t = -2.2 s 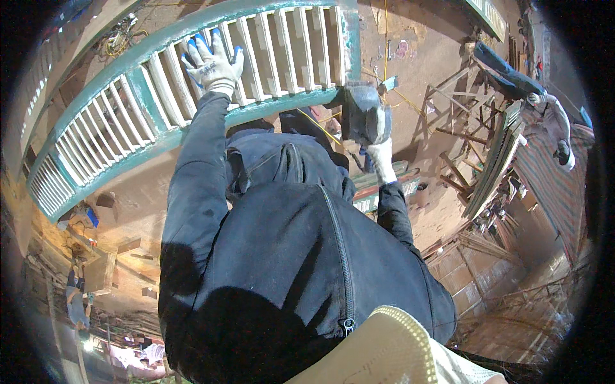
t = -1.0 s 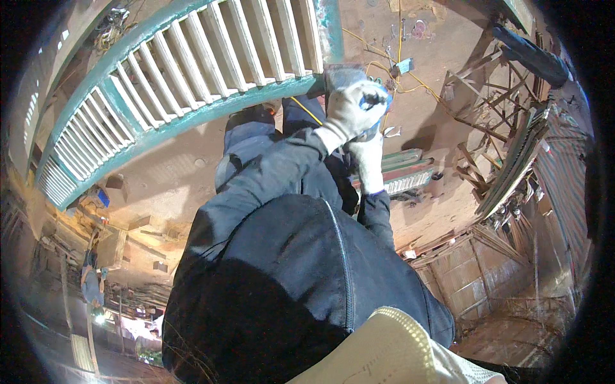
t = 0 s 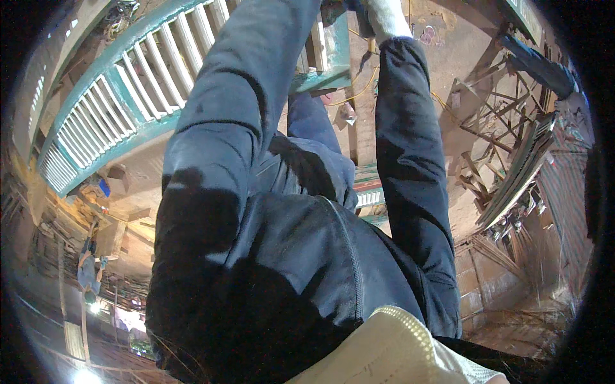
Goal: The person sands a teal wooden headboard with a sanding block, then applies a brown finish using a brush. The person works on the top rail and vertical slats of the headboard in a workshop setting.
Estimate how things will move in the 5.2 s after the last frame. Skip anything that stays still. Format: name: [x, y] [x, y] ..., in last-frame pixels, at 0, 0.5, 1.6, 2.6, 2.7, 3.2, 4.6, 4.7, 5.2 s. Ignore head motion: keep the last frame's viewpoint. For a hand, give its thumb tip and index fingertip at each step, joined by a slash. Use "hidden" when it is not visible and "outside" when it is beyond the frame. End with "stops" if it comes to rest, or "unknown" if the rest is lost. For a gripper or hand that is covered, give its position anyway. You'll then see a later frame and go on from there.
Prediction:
grey electric belt sander: [356, 10] [352, 28] outside [264, 138] [258, 141] [249, 114] [364, 104] [370, 103] [365, 98]
left hand: outside [398, 41]/[384, 31] outside [241, 143]/[238, 135] [235, 148]/[232, 139] [255, 115]/[252, 109] [373, 123]/[367, 102] [368, 125]/[363, 104] [348, 144]/[344, 131]
right hand: outside [351, 78]/[369, 67] outside [285, 154]/[274, 118] [281, 155]/[266, 119] [296, 123]/[278, 84] [370, 133]/[373, 118] [370, 126]/[371, 120] [366, 105]/[365, 107]

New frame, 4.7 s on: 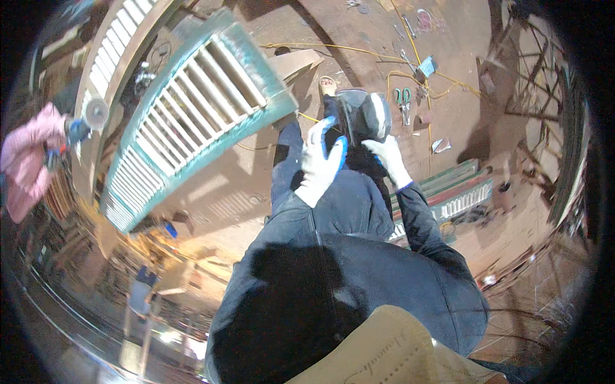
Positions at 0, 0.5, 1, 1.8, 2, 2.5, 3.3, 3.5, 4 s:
grey electric belt sander: [363, 115] [365, 112] [297, 130] [261, 176] [263, 163] [271, 153] [266, 151] [263, 149] [269, 148]
left hand: [340, 141]/[327, 121] [355, 166]/[350, 153] [316, 173]/[318, 180] [282, 178]/[277, 176] [289, 175]/[286, 175] [293, 170]/[298, 172] [280, 174]/[285, 175] [277, 167]/[280, 166] [284, 150]/[286, 150]
right hand: [365, 142]/[368, 134] [366, 119]/[366, 122] [305, 127]/[307, 130] [318, 88]/[326, 85] [308, 60]/[311, 63] [293, 55]/[297, 52] [295, 57]/[296, 54] [296, 56]/[298, 54] [319, 97]/[323, 94]

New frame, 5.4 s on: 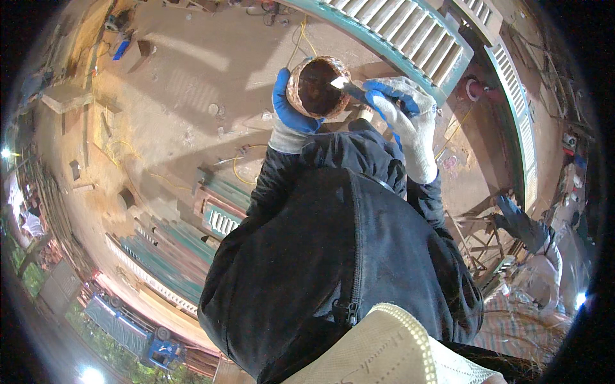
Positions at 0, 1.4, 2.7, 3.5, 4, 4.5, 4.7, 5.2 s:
round cup of brown filler: [318, 87] [268, 144] [297, 109] [288, 112] [282, 118] [284, 109] stops
narrow metal putty knife: [350, 89] [380, 90] [321, 93] hidden hidden hidden hidden hidden
left hand: [274, 72]/[313, 61] [268, 141]/[269, 132] [250, 110]/[274, 81] [253, 104]/[280, 81] [244, 113]/[271, 88] [251, 102]/[278, 82] [248, 96]/[279, 78] [246, 98]/[273, 77]
right hand: [367, 101]/[370, 86] [377, 93]/[383, 93] [333, 100]/[330, 86] [305, 127]/[300, 119] [299, 127]/[296, 122] [303, 116]/[298, 112] [311, 107]/[305, 100] [311, 110]/[302, 97]

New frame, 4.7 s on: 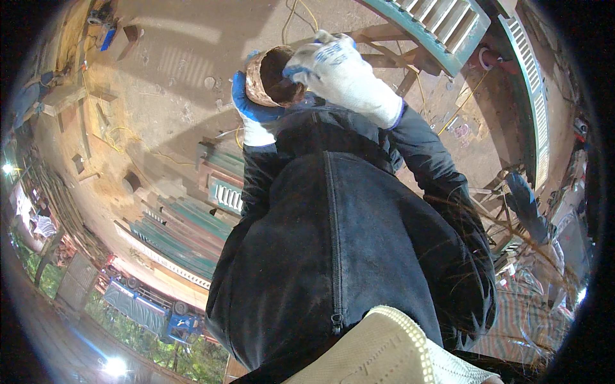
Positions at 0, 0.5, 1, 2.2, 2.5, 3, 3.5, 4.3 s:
round cup of brown filler: [275, 78] [272, 82] [264, 92] [270, 91] [272, 91] [279, 77] [314, 52] [304, 73]
narrow metal putty knife: hidden hidden hidden hidden hidden [295, 80] [319, 70] [378, 42]
left hand: [230, 73]/[264, 48] [227, 76]/[257, 48] [221, 89]/[247, 56] [230, 86]/[255, 53] [227, 86]/[251, 54] [238, 68]/[263, 46] [275, 33]/[300, 23] [273, 52]/[299, 49]
right hand: [302, 78]/[294, 72] [300, 83]/[289, 69] [289, 105]/[279, 96] [297, 102]/[290, 93] [302, 103]/[293, 91] [309, 80]/[310, 69] [335, 77]/[338, 62] [393, 51]/[380, 49]

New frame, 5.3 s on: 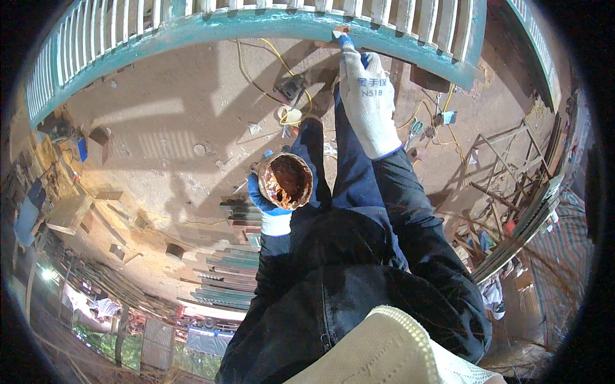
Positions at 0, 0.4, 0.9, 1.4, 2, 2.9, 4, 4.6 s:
narrow metal putty knife: [340, 35] [349, 32] [339, 41] [357, 40] [361, 43] [333, 37] [381, 44] [381, 40]
right hand: [347, 71]/[347, 43] [358, 64]/[358, 36] [354, 67]/[352, 39] [363, 73]/[365, 47] [365, 72]/[367, 48] [343, 67]/[342, 43] [379, 80]/[389, 48] [383, 74]/[389, 42]

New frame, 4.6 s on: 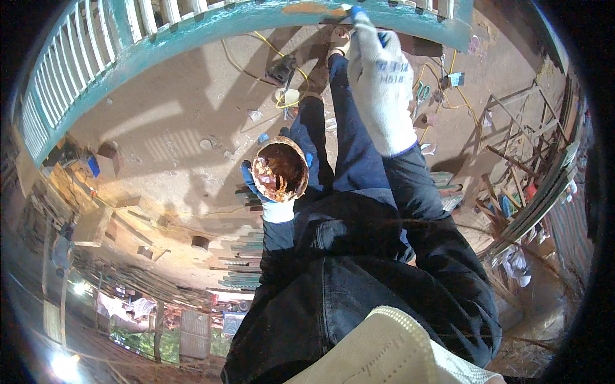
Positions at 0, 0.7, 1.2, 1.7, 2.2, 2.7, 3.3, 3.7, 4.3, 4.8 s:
round cup of brown filler: [280, 169] [273, 170] [279, 164] [342, 147] [433, 106] [459, 92] [455, 52] [418, 10] stops
narrow metal putty knife: [347, 10] [342, 75] [417, 68] [445, 56] [468, 96] [480, 87] [449, 55] [417, 11] hidden hidden
left hand: [239, 166]/[262, 138] [235, 168]/[253, 140] [243, 160]/[263, 134] [298, 148]/[323, 119] [376, 88]/[406, 76] [424, 63]/[442, 66] [389, 48]/[405, 50] [293, 112]/[310, 102] [324, 138]/[325, 133] [296, 161]/[301, 157]
right hand: [358, 48]/[355, 10] [354, 84]/[343, 70] [428, 81]/[419, 66] [453, 78]/[451, 61] [479, 104]/[472, 97] [481, 104]/[496, 98] [457, 60]/[455, 56] [420, 17]/[420, 20] [410, 55]/[408, 57] [424, 34]/[428, 36]

